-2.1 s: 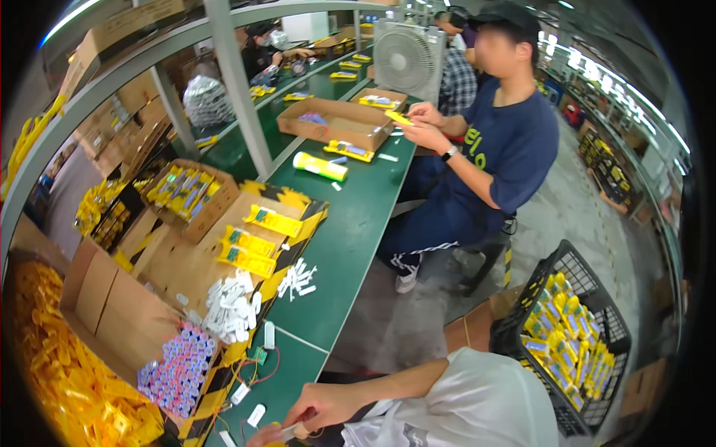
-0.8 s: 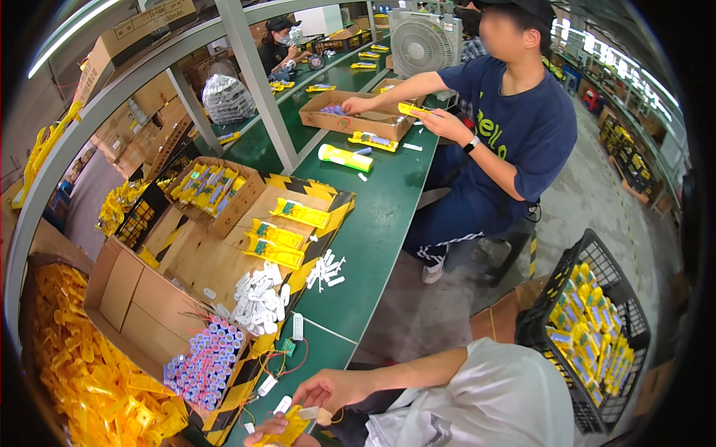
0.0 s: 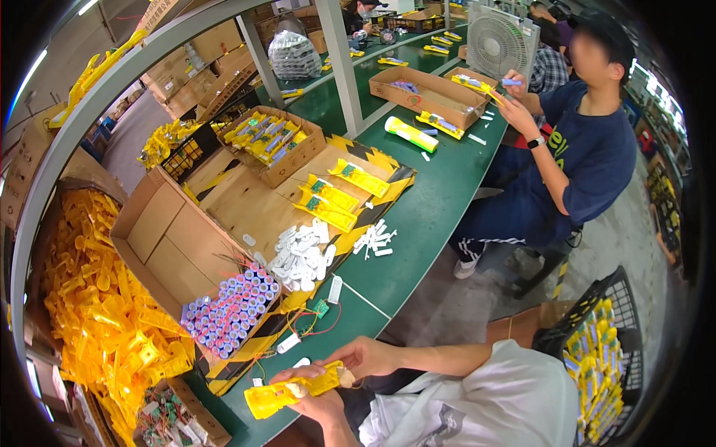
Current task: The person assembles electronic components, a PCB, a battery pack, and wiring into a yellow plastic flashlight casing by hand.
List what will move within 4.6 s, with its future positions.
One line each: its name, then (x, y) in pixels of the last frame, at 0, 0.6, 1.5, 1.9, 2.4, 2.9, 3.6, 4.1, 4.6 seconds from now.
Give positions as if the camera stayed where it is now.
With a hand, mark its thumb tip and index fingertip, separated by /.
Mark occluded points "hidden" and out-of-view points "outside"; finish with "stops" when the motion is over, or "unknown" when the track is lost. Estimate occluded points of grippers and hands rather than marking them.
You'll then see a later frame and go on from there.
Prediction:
yellow flashlight casing: (293, 390) (333, 380) (299, 372) (250, 378) (240, 377) (236, 374) (290, 357) (297, 360) (294, 367)
green circuit board with wires and LED strip: (342, 371) hidden hidden (363, 365) (360, 355) (339, 363) (321, 357) (317, 351) (317, 340)
left hand: (294, 389)/(291, 374) (339, 386)/(312, 370) (319, 367)/(298, 363) (278, 371)/(254, 369) (255, 374)/(228, 367) (251, 375)/(228, 370) (318, 367)/(312, 364) (310, 364)/(310, 364) (279, 383)/(274, 359)
right hand: (341, 380)/(317, 363) (327, 367)/(316, 357) (333, 361)/(333, 358) (358, 382)/(360, 367) (356, 372)/(349, 361) (352, 367)/(327, 357) (322, 343)/(327, 357) (328, 346)/(323, 338) (323, 343)/(319, 333)

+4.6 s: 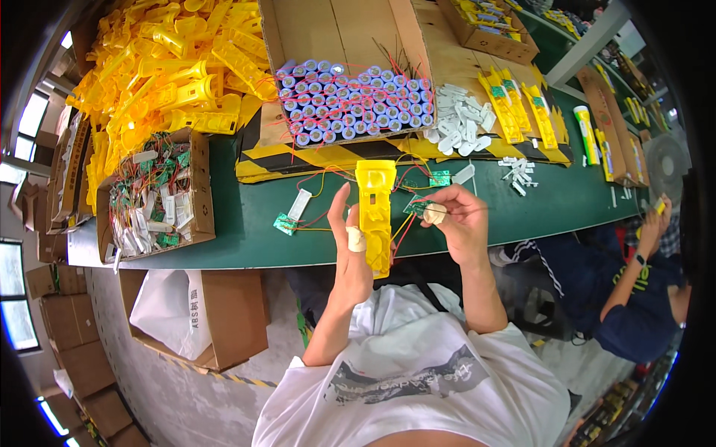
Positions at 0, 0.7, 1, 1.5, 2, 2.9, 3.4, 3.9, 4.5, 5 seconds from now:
yellow flashlight casing: (376, 216) (390, 226) (385, 217) (380, 228) (382, 219) (368, 208) (389, 217) (367, 165) (407, 212) (423, 211)
green circuit board with wires and LED strip: (420, 208) (394, 218) (391, 208) (380, 224) (384, 214) (371, 203) (395, 203) (400, 202) (407, 201) (424, 200)
left hand: (352, 222)/(354, 189) (366, 226)/(376, 196) (366, 220)/(372, 192) (373, 230)/(364, 215) (375, 221)/(361, 206) (356, 212)/(356, 198) (382, 209)/(377, 191) (373, 213)/(372, 188) (412, 212)/(401, 178) (416, 201)/(420, 188)
right hand: (425, 216)/(426, 203) (408, 222)/(407, 208) (406, 212)/(405, 200) (399, 229)/(396, 216) (401, 223)/(393, 216) (390, 213)/(384, 213) (410, 219)/(406, 202) (411, 212)/(402, 187) (421, 213)/(409, 190) (438, 210)/(432, 193)

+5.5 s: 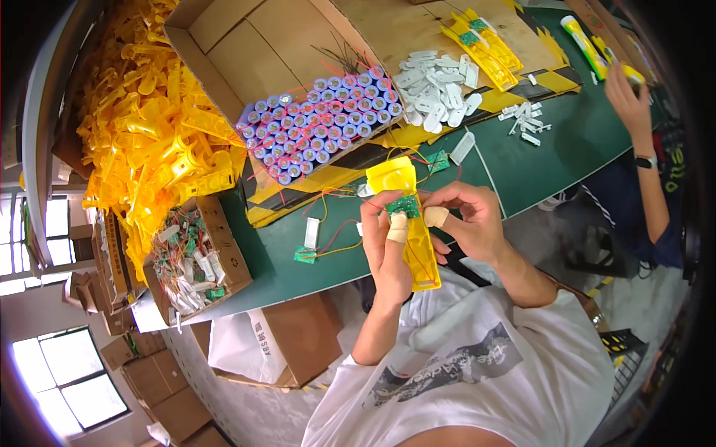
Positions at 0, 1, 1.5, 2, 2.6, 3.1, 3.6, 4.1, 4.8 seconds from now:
yellow flashlight casing: (407, 223) (410, 229) (403, 225) (410, 205) (429, 223) (423, 233) (402, 232) (403, 232) (406, 221)
green circuit board with wires and LED strip: (403, 207) (410, 223) (402, 218) (397, 200) (430, 217) (422, 225) (396, 218) (394, 218) (406, 215)
small white plastic switch piece: hidden hidden hidden hidden hidden hidden (484, 117) (434, 222) (425, 205)
left hand: (398, 213)/(397, 190) (410, 227)/(410, 211) (403, 222)/(402, 207) (403, 211)/(384, 184) (428, 224)/(421, 208) (420, 232)/(413, 216) (400, 220)/(392, 200) (418, 223)/(391, 199) (403, 219)/(404, 206)
right hand: (429, 213)/(428, 206) (440, 232)/(444, 229) (426, 224)/(426, 219) (413, 213)/(400, 197) (444, 221)/(428, 210) (460, 199)/(452, 188) (496, 134)/(491, 124) (439, 234)/(429, 214) (429, 221)/(419, 194)

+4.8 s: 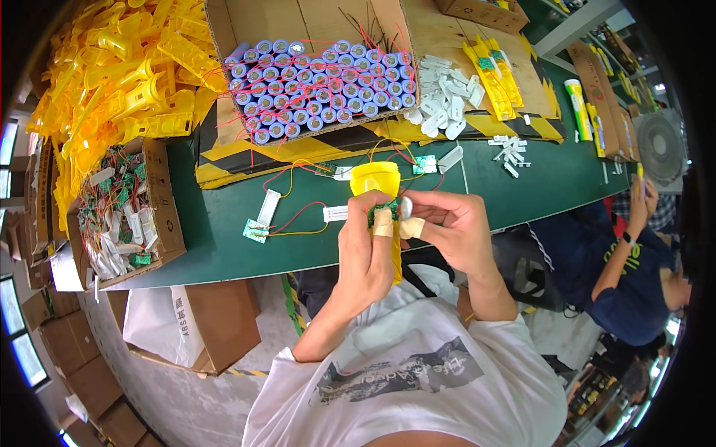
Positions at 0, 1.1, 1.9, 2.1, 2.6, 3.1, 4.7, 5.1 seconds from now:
yellow flashlight casing: (381, 218) (383, 214) (403, 210) (440, 203) (570, 114) (547, 100) stops
green circuit board with wires and LED strip: (384, 212) (386, 213) (433, 204) (445, 202) (576, 110) hidden hidden (540, 81)
yellow flashlight casing: hidden hidden hidden hidden hidden hidden (317, 323) (348, 303)
green circuit board with wires and LED strip: (256, 231) (256, 231) (256, 231) (256, 231) (256, 231) (256, 231) (256, 231) (308, 238)
left hand: (381, 216)/(383, 202) (389, 216)/(388, 204) (409, 214)/(414, 201) (432, 210)/(420, 169) (425, 259)/(424, 219) (411, 263)/(420, 230) (335, 346)/(330, 316) (403, 258)/(411, 226)
right hand: (407, 224)/(401, 193) (409, 224)/(402, 196) (432, 238)/(432, 198) (436, 241)/(453, 179) (563, 113)/(577, 106) (507, 66)/(514, 43) (338, 249)/(328, 238) (377, 340)/(360, 308)

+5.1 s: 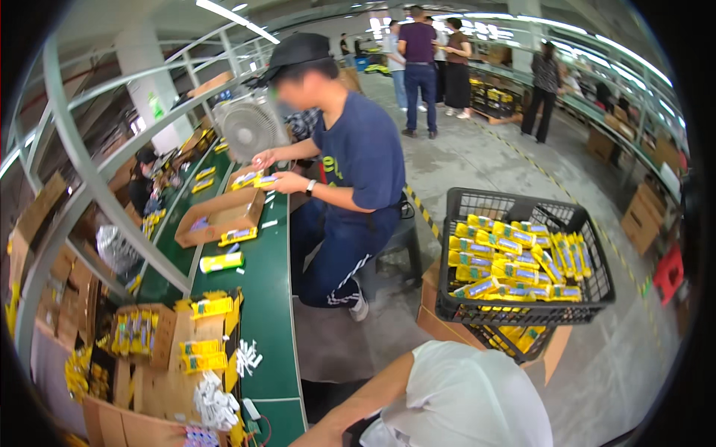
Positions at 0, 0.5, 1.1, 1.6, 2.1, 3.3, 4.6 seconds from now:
yellow flashlight casing: outside (327, 445) (300, 409) (308, 430) outside outside (308, 445)
green circuit board with wires and LED strip: outside outside (320, 403) hidden hidden (345, 419) (312, 429)
left hand: (310, 446)/(292, 438) outside/(262, 445) (311, 426)/(296, 420) (296, 436)/(290, 434) outside outside (306, 439)/(314, 436)
right hand: outside (310, 440)/(300, 436) (331, 401)/(310, 393) (313, 429)/(299, 421) (327, 440)/(315, 439) (342, 434)/(335, 428) (319, 427)/(299, 418)

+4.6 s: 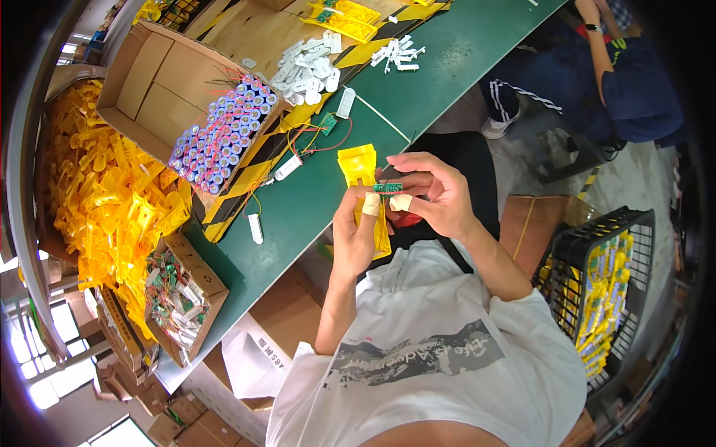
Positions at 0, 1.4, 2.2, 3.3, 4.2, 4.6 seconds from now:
yellow flashlight casing: (366, 201) (377, 205) (375, 204) (373, 199) (358, 221) (344, 239)
green circuit board with wires and LED strip: (387, 188) (382, 196) (380, 192) (368, 183) (353, 205) (338, 227)
left hand: (373, 195)/(381, 198) (356, 197)/(361, 170) (359, 198)/(367, 180) (361, 191)/(360, 177) (338, 212)/(352, 197) (329, 234)/(336, 218)
right hand: (401, 199)/(398, 170) (396, 200)/(387, 189) (391, 194)/(386, 185) (381, 188)/(368, 177) (387, 162)/(378, 157) (345, 91)/(345, 77)

